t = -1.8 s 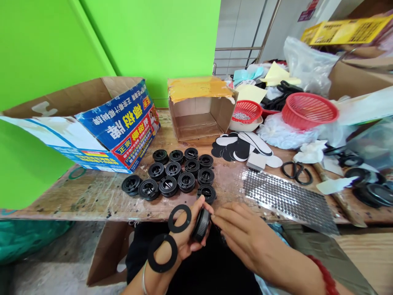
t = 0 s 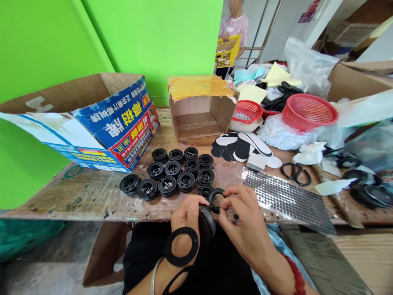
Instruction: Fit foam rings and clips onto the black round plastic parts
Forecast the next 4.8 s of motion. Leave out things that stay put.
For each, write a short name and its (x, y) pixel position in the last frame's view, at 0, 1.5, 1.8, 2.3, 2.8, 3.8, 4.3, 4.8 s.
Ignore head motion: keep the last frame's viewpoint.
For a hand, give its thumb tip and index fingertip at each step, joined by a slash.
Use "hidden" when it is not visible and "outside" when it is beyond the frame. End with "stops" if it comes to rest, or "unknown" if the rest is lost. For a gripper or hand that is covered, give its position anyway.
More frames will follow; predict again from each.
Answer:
black round plastic part: (207, 222) (222, 166) (219, 168) (217, 168) (221, 171) (220, 167) stops
clear sheet of black adhesive dots: (286, 199) (286, 199) (286, 199) (286, 199) (286, 199) (277, 192) (307, 145) (273, 146)
left hand: (198, 196)/(207, 208) (196, 194)/(196, 190) (194, 193)/(196, 191) (191, 195)/(196, 195) (183, 188)/(188, 190) unknown
right hand: (225, 208)/(223, 214) (228, 156)/(228, 154) (214, 152)/(216, 155) (213, 161)/(215, 158) (216, 153)/(216, 154) (326, 227)/(297, 207) (374, 136)/(349, 132) (290, 168)/(279, 164)

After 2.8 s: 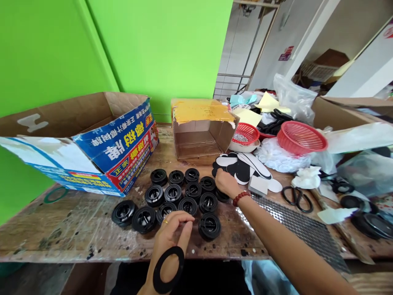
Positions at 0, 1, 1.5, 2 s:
clear sheet of black adhesive dots: (295, 229) (284, 222) (308, 174) (273, 170)
right hand: (218, 175)/(217, 175) (339, 265)/(305, 238) (372, 171)/(346, 164) (292, 194)/(280, 188)

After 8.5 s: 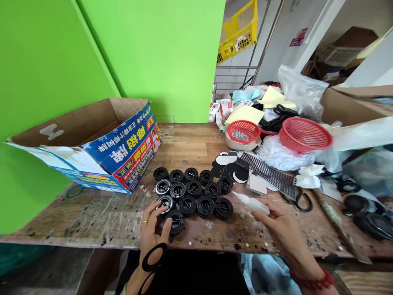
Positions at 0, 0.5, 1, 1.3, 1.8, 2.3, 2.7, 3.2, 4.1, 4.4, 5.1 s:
small white glue bottle: (255, 205) (238, 195) (233, 190) (232, 190) (232, 189) (241, 189) (244, 202) (229, 201) (206, 201) (199, 198) (214, 199)
left hand: (166, 218)/(166, 209) (168, 219)/(168, 210) (169, 221)/(168, 211) (169, 221)/(168, 212) (202, 229)/(207, 218) (215, 224)/(217, 210) (216, 224)/(218, 211) (192, 219)/(196, 210) (192, 228)/(194, 218) stops
right hand: (251, 210)/(250, 201) (244, 188)/(240, 192) (233, 184)/(235, 191) (232, 184)/(235, 192) (229, 184)/(237, 194) (236, 186)/(242, 194) (240, 197)/(246, 207) (228, 195)/(231, 202) (208, 195)/(213, 203) (201, 193)/(206, 198) (214, 194)/(221, 201)

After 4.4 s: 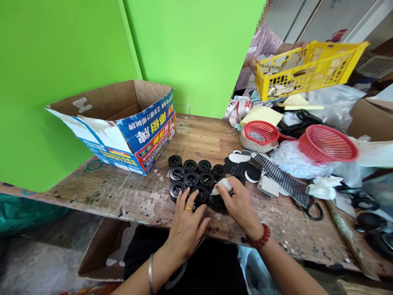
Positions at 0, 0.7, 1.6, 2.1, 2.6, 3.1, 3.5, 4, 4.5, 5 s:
small white glue bottle: (222, 187) (237, 190) (214, 192) (205, 191) (193, 199) (208, 202) (219, 184) (214, 178) (217, 187) (204, 180)
left hand: (203, 216)/(207, 207) (204, 215)/(207, 207) (184, 217)/(177, 199) stops
right hand: (219, 184)/(222, 189) (231, 187)/(237, 195) (212, 186)/(213, 193) (202, 187)/(204, 193) (189, 196)/(192, 201) (206, 197)/(208, 203) (218, 177)/(218, 184) (212, 174)/(215, 180) (212, 184)/(217, 190) (200, 177)/(205, 183)

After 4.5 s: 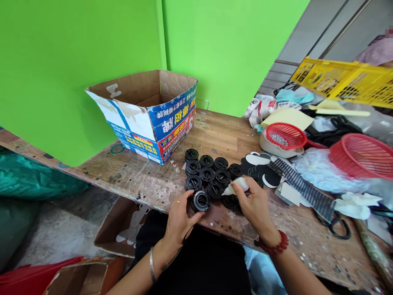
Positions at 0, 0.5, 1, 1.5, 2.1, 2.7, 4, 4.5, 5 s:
small white glue bottle: (237, 186) (223, 177) (218, 173) (211, 174) (196, 173) (214, 168) (196, 153) (206, 162) (224, 164)
left hand: (199, 210)/(193, 192) (197, 212)/(192, 193) (188, 195)/(184, 176) stops
right hand: (232, 182)/(236, 188) (220, 173)/(224, 180) (215, 167)/(218, 176) (207, 170)/(210, 176) (192, 171)/(195, 175) (213, 161)/(214, 168) (192, 150)/(196, 156) (202, 158)/(206, 163) (223, 158)/(223, 164)

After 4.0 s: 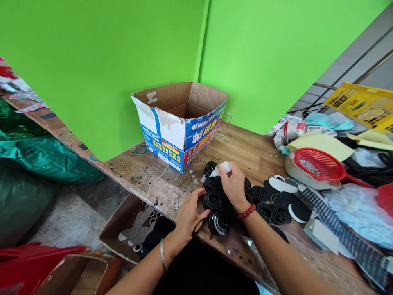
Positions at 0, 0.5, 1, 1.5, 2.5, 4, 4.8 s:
small white glue bottle: (222, 169) (232, 181) (252, 186) (244, 190) (250, 195) (268, 189) (283, 199)
right hand: (219, 166)/(221, 172) (230, 176)/(231, 182) (252, 180)/(250, 186) (243, 185)/(243, 192) (247, 192)/(251, 200) (264, 185)/(266, 192) (287, 192)/(280, 199)

